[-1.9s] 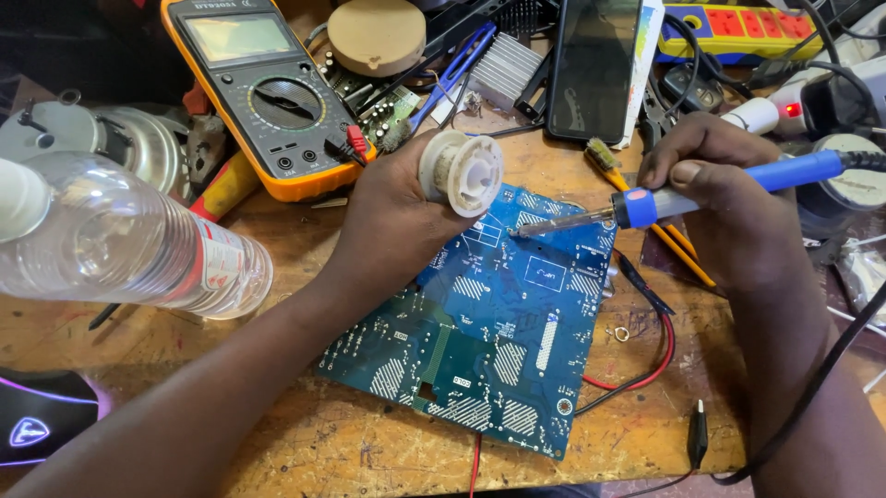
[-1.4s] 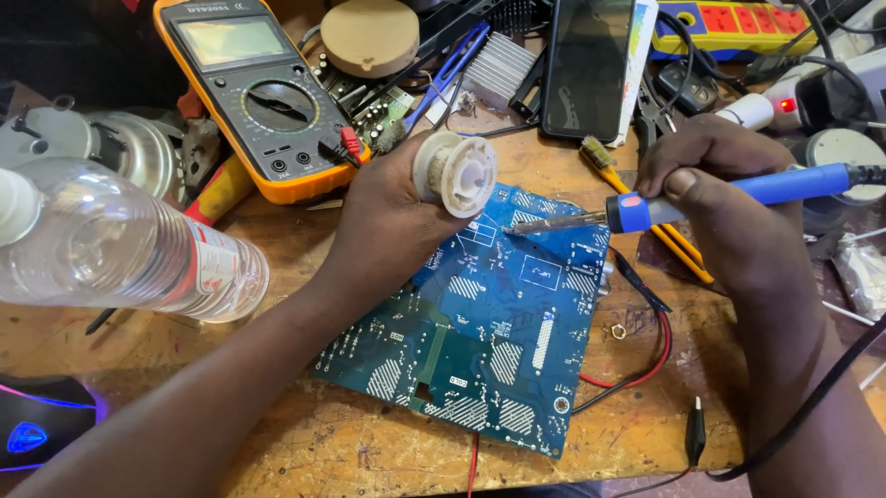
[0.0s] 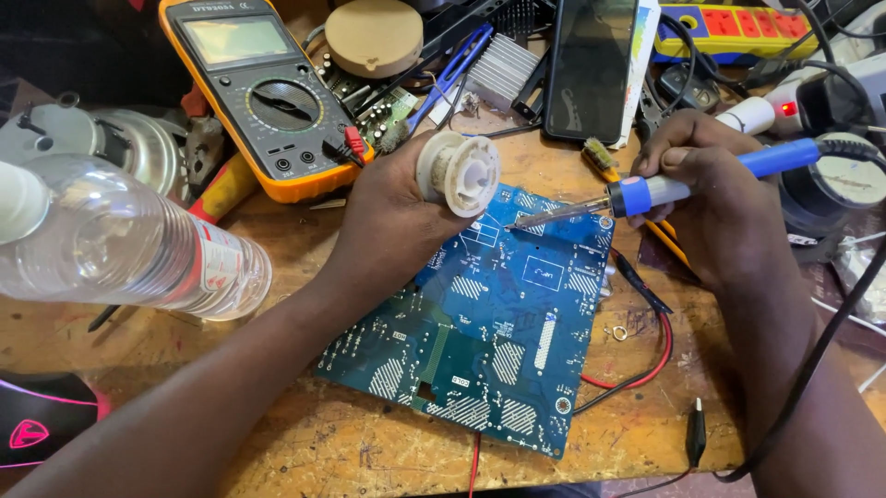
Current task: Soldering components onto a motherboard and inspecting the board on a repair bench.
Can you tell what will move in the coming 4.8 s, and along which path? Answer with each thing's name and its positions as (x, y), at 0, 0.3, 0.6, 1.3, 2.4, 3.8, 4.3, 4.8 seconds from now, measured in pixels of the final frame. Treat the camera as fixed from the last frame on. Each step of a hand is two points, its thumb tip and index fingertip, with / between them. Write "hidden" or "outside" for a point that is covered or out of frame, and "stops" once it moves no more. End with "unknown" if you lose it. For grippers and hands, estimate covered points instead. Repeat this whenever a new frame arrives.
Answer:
blue soldering iron: (670, 188) (673, 191) (674, 194) (671, 190) (674, 189) (607, 214) stops
white solder wire spool: (458, 173) (459, 173) (458, 173) (459, 173) (457, 173) (435, 164) stops
left hand: (496, 203)/(484, 158) (495, 204)/(482, 158) (494, 206)/(482, 158) (493, 204)/(483, 157) (493, 205)/(483, 155) (445, 219)/(462, 160) (452, 218)/(456, 179) (436, 212)/(450, 175)
right hand: (668, 163)/(649, 173) (672, 167)/(649, 175) (671, 173)/(648, 178) (669, 162)/(649, 177) (671, 165)/(649, 175) (609, 192)/(587, 199) (610, 196)/(592, 206) (607, 191)/(590, 198)

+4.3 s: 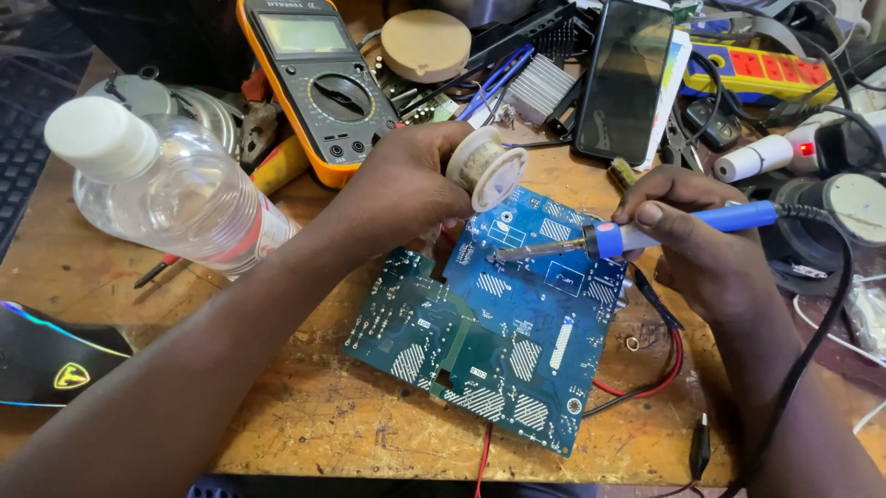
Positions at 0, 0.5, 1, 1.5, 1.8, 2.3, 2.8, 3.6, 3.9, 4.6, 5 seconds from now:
left hand: (493, 215)/(500, 180) (479, 209)/(494, 177) (483, 210)/(496, 175) (478, 212)/(491, 181) (476, 216)/(495, 176) (463, 219)/(495, 185) (470, 211)/(492, 177) (465, 213)/(474, 187) stops
right hand: (643, 209)/(623, 219) (641, 204)/(623, 211) (628, 244)/(630, 233) (631, 255)/(625, 240) (630, 264)/(625, 244) (638, 262)/(629, 233) (640, 267)/(645, 231) (638, 265)/(635, 252) (639, 254)/(655, 214) (642, 260)/(654, 235) (651, 249)/(659, 243)

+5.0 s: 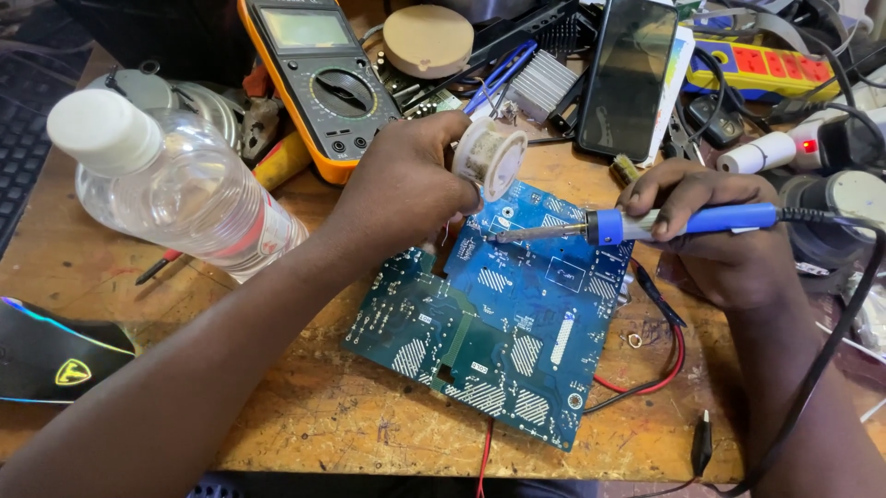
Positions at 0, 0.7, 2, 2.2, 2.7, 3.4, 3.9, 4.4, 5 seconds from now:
blue soldering iron: (638, 225) (639, 222) (661, 214) (660, 213) (661, 217) (649, 222) (651, 233) (652, 223) (652, 226)
white solder wire spool: (490, 158) (491, 158) (485, 105) (482, 102) (499, 42) (489, 83) stops
left hand: (474, 207)/(481, 175) (475, 204)/(466, 183) (453, 130)/(487, 72) (469, 117)/(484, 89) (488, 63)/(513, 57) (474, 210)/(488, 206) (470, 214)/(481, 205) stops
right hand: (655, 243)/(663, 237) (644, 243)/(669, 223) (663, 238)/(685, 214) (671, 230)/(672, 213) (676, 226)/(676, 197) (659, 224)/(664, 199) (655, 230)/(671, 216) (655, 223)/(683, 207) (669, 232)/(677, 214)

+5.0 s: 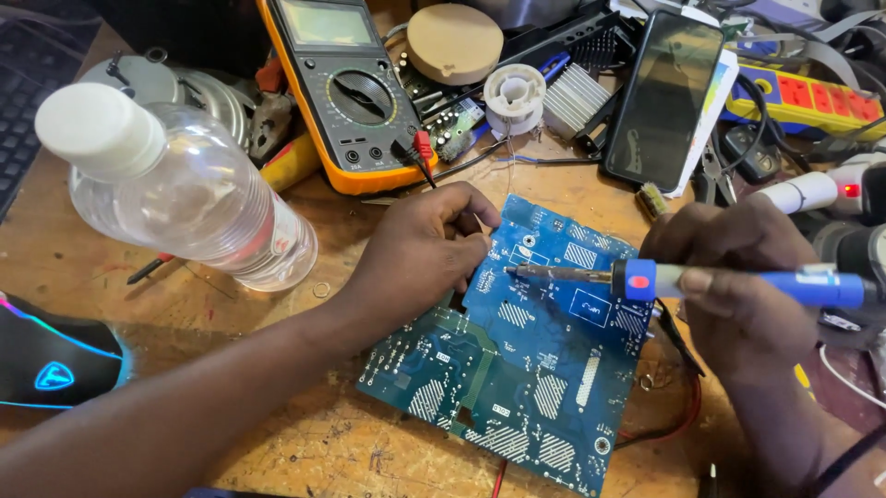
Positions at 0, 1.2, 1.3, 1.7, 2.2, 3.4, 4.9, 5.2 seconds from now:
right hand: (701, 292)/(710, 271) (692, 272)/(699, 257) (696, 270)/(699, 256) (693, 276)/(704, 256) (693, 272)/(699, 254) (673, 290)/(707, 270) (678, 274)/(708, 256) (675, 277)/(706, 262)

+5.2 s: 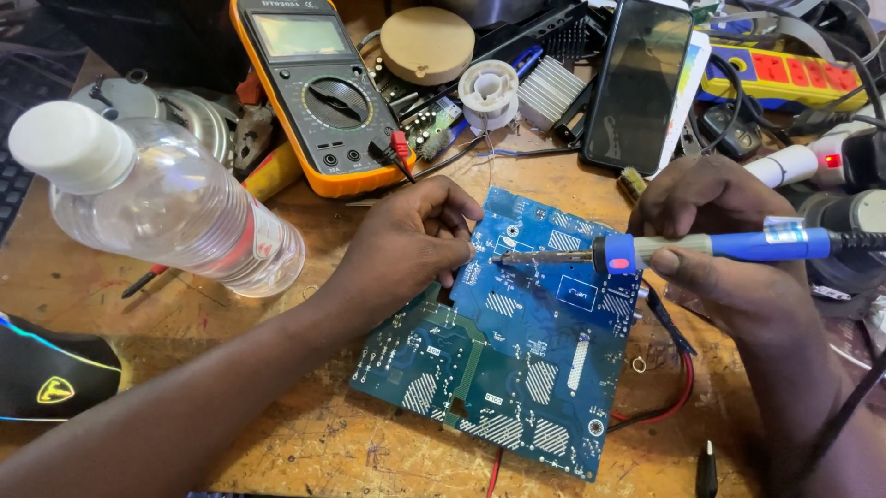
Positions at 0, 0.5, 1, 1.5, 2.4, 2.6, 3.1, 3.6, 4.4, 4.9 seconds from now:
blue soldering iron: (660, 252) (660, 263) (652, 248) (654, 242) (655, 243) (657, 243) (728, 231) (728, 252) (737, 267) (741, 286)
right hand: (649, 254)/(678, 237) (651, 267)/(681, 257) (654, 248)/(674, 232) (659, 240)/(676, 228) (662, 240)/(677, 225) (665, 241)/(679, 224) (759, 220)/(761, 213) (750, 243)/(749, 229) (756, 259)/(763, 245) (742, 274)/(751, 290)

